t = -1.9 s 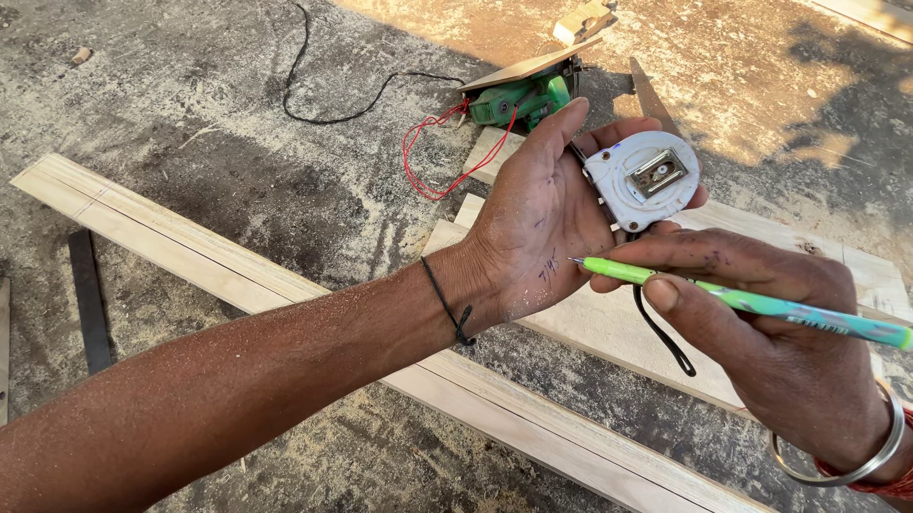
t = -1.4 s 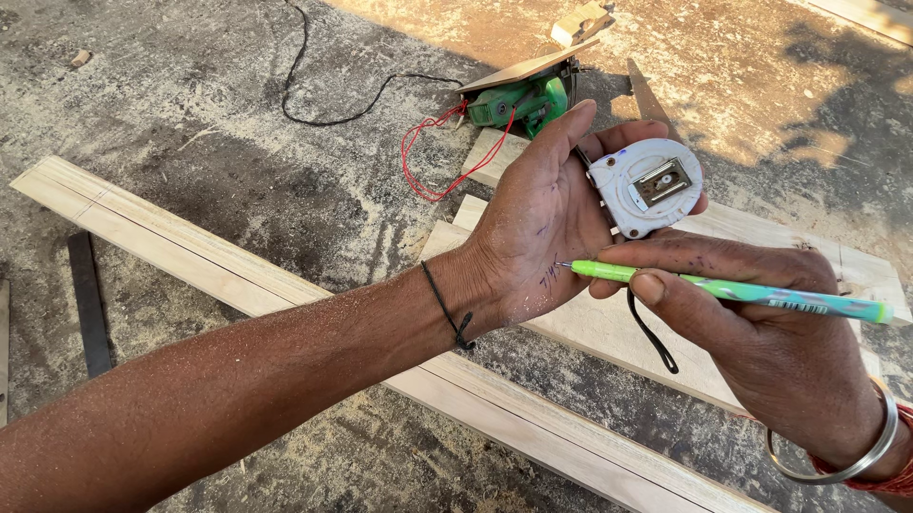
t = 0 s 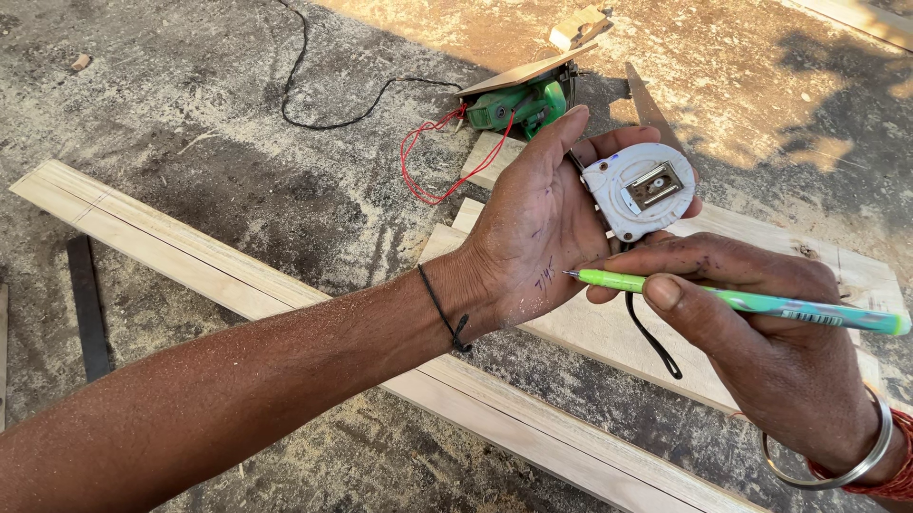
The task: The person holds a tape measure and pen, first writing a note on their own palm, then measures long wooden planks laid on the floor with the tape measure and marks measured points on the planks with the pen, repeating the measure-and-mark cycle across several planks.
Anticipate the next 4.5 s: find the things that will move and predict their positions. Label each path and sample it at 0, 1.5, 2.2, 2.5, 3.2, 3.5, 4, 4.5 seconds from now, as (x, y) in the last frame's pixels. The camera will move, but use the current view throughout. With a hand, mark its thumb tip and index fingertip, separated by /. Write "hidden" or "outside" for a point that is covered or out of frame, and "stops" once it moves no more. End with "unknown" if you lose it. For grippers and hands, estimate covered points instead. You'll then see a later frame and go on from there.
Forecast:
white and blue tape measure: (641, 190) (668, 136) (674, 131) (666, 137) (663, 145) (659, 156) (648, 154) (643, 157)
green pen: (739, 301) (778, 271) (794, 267) (774, 273) (778, 277) (788, 263) (733, 253) (731, 241)
left hand: (572, 105)/(653, 138) (569, 49)/(687, 69) (564, 50)/(680, 70) (562, 53)/(682, 71) (562, 60)/(682, 83) (558, 73)/(677, 91) (554, 67)/(663, 96) (549, 73)/(654, 101)
right hand: (656, 283)/(619, 276) (679, 256)/(641, 240) (680, 256)/(638, 238) (668, 266)/(634, 251) (669, 263)/(631, 248) (685, 253)/(636, 243) (647, 246)/(624, 237) (643, 238)/(613, 236)

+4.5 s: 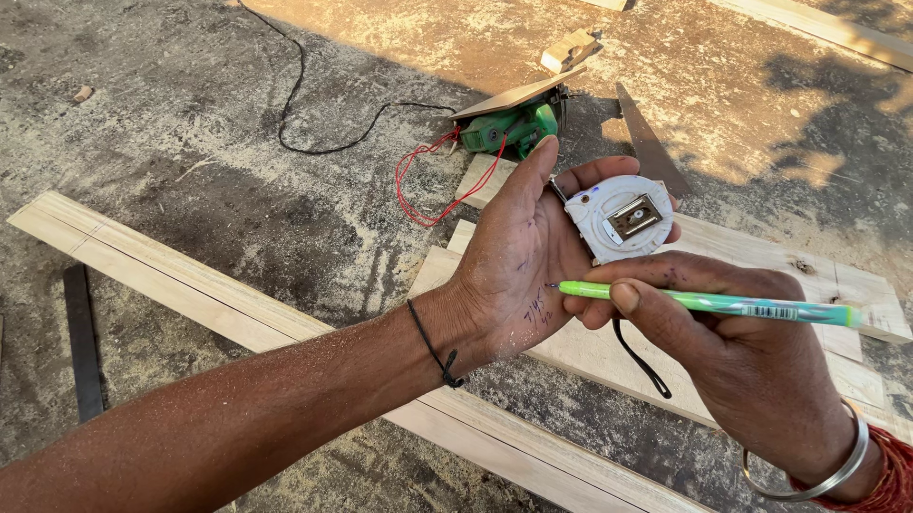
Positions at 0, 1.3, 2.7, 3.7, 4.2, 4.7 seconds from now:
green pen: (706, 302) (722, 306) (716, 360) (722, 335) stops
left hand: (535, 142)/(632, 169) (540, 140)/(634, 172) (533, 141)/(620, 185) (535, 137)/(629, 174) stops
right hand: (624, 297)/(597, 292) (639, 297)/(605, 289) (626, 349)/(604, 324) (643, 326)/(616, 309) stops

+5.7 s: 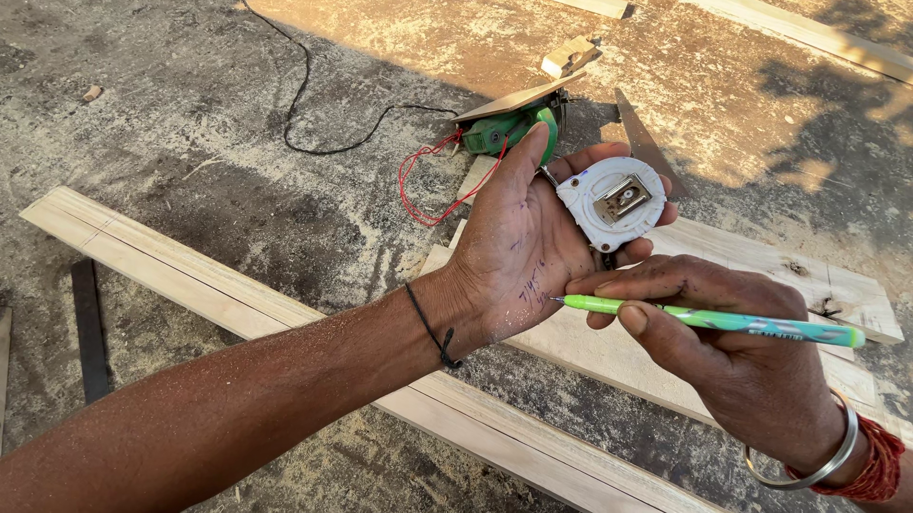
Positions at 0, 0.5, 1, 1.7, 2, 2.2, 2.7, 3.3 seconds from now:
white and blue tape measure: (613, 201) (618, 201) (618, 199) (615, 202) (597, 215) (561, 257) (547, 401) outside
green pen: (709, 319) (717, 313) (713, 314) (716, 314) (766, 302) (770, 272) (678, 325) outside
left hand: (527, 122)/(620, 157) (529, 120)/(624, 155) (529, 117)/(626, 158) (531, 123)/(624, 158) (528, 147)/(610, 174) (536, 178)/(587, 235) (610, 345)/(596, 363) outside
right hand: (627, 311)/(606, 295) (635, 303)/(608, 289) (630, 303)/(608, 288) (635, 305)/(612, 297) (696, 289)/(653, 284) (765, 231)/(695, 270) (642, 354)/(608, 336) outside

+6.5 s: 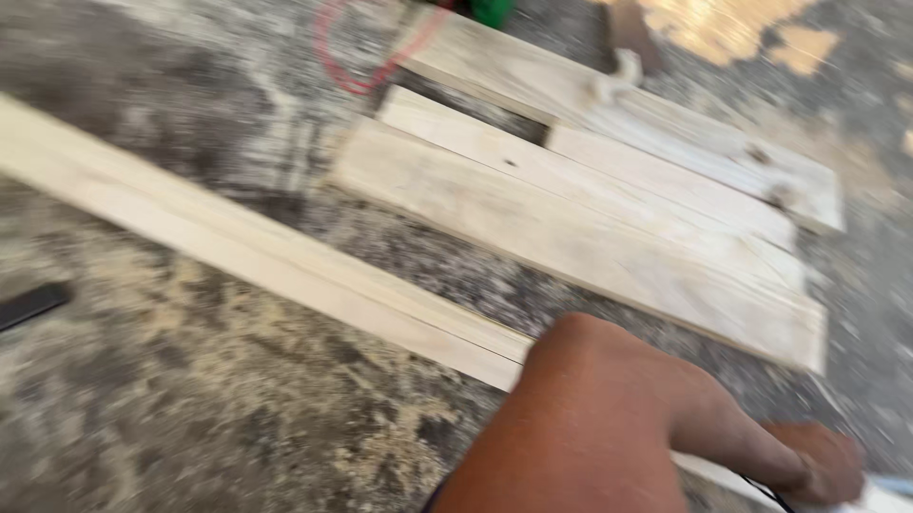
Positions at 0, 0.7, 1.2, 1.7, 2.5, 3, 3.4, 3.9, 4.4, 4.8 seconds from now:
white and blue tape measure: (856, 499) outside (738, 490) outside (751, 492) (710, 464) (675, 447) (676, 443) (670, 461) (671, 488)
left hand: (837, 492)/(811, 482) (855, 512)/outside (804, 480)/(777, 490) (809, 509)/outside (815, 496)/(765, 493) (781, 461)/(745, 457) (734, 446)/(704, 435) (720, 437)/(694, 425) (715, 457)/(692, 447) (723, 484)/(701, 471)
right hand: outside/(898, 402) outside outside outside outside outside outside outside outside outside

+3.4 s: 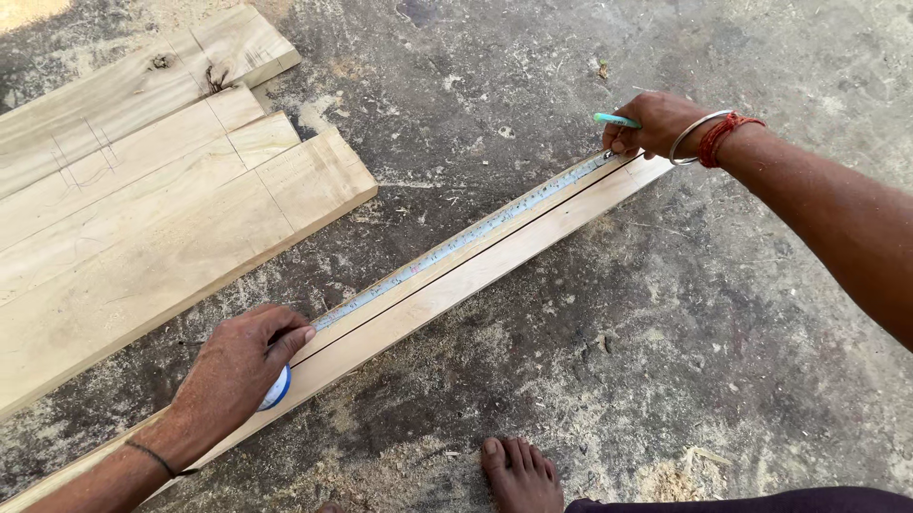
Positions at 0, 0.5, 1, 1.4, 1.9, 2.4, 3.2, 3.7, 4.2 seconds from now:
white and blue tape measure: (274, 388) (269, 385) (261, 414) (292, 425) (300, 426) (304, 424) stops
green pen: (621, 121) (619, 127) (639, 138) (637, 149) (644, 151) (652, 151) (679, 125) (618, 197) (602, 218)
left hand: (309, 335)/(300, 345) (307, 334)/(301, 338) (308, 358)/(304, 362) (327, 372)/(323, 373) (332, 376)/(322, 378) (330, 367)/(321, 372) stops
right hand: (611, 144)/(610, 148) (610, 145)/(607, 146) (629, 158)/(624, 160) (629, 167)/(623, 167) (630, 168)/(628, 162) (637, 168)/(631, 168) (652, 136)/(645, 149) (575, 201)/(565, 214) (563, 227)/(552, 229)

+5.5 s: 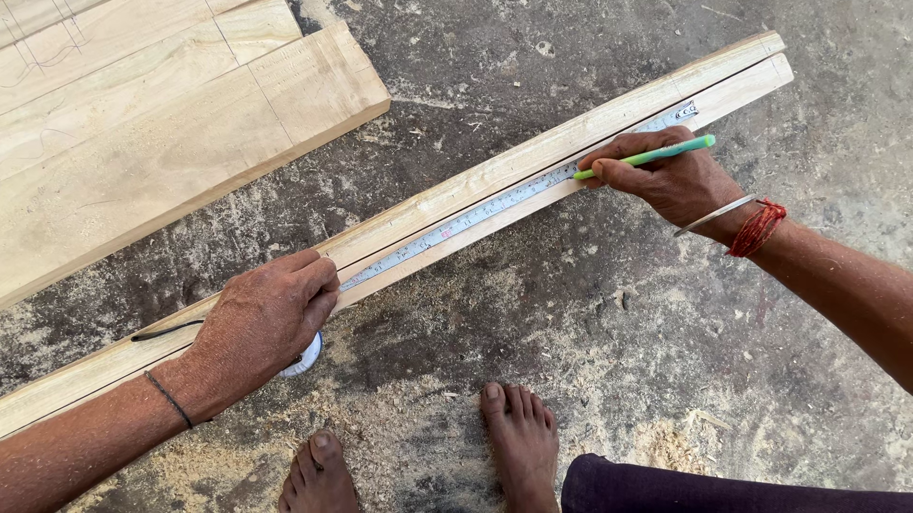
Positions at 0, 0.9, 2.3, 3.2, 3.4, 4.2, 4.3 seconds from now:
green pen: (645, 157) (645, 158) (618, 162) (642, 152) (636, 155) (611, 176) (608, 179)
right hand: (598, 170)/(589, 169) (599, 172)/(590, 171) (588, 166)/(581, 155) (597, 153)/(580, 155) (591, 157)/(575, 160) (569, 194)/(556, 184) (566, 194)/(552, 187)

